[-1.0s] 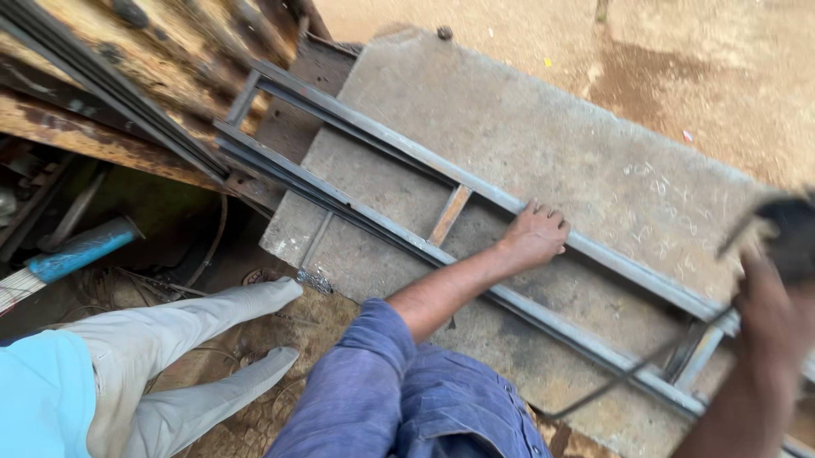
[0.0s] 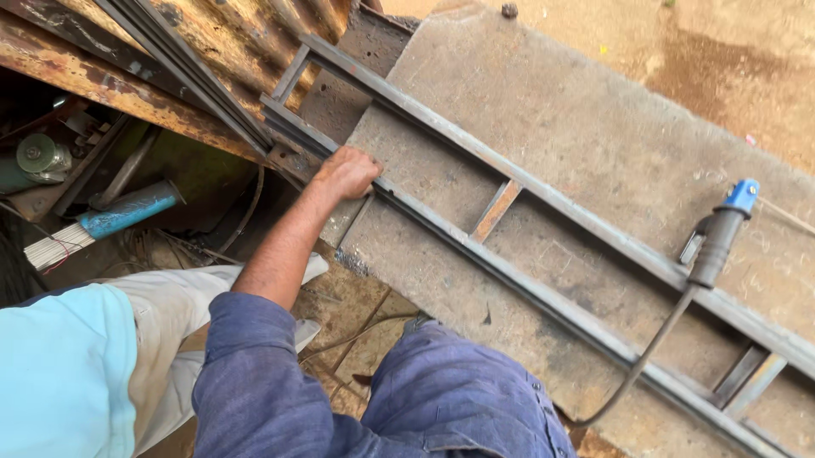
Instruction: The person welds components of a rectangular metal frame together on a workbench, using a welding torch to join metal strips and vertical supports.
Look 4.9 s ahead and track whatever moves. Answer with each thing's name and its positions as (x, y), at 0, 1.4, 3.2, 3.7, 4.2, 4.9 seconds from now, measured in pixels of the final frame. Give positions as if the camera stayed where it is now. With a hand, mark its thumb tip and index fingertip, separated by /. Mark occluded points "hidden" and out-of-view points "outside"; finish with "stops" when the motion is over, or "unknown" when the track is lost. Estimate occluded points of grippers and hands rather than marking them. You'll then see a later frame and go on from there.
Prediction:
left hand: (362, 173)/(370, 170) (315, 160)/(322, 141) unknown
right hand: (752, 351)/(799, 331) outside outside outside outside outside

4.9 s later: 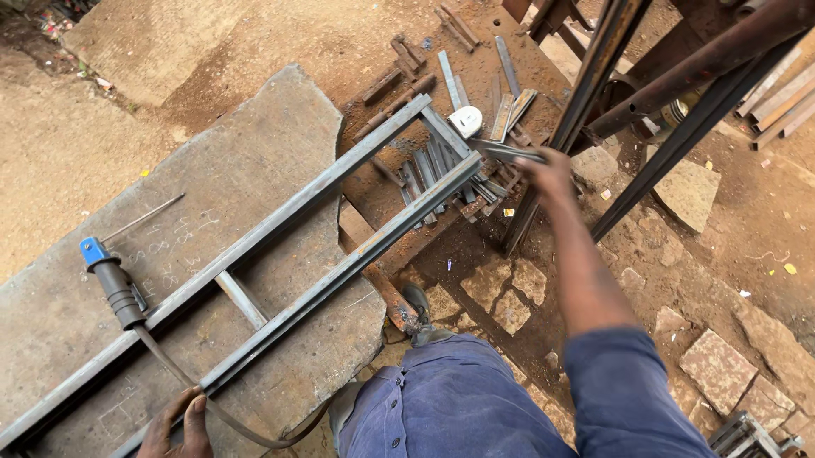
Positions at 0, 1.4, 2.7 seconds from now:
bunch of short metal strips: (507, 153) (312, 334) (326, 335)
left hand: (205, 394)/(197, 391) (317, 329)/(312, 320) (334, 340)/(312, 322)
right hand: (519, 161)/(520, 155) (340, 344)/(325, 326) (346, 330)/(325, 324)

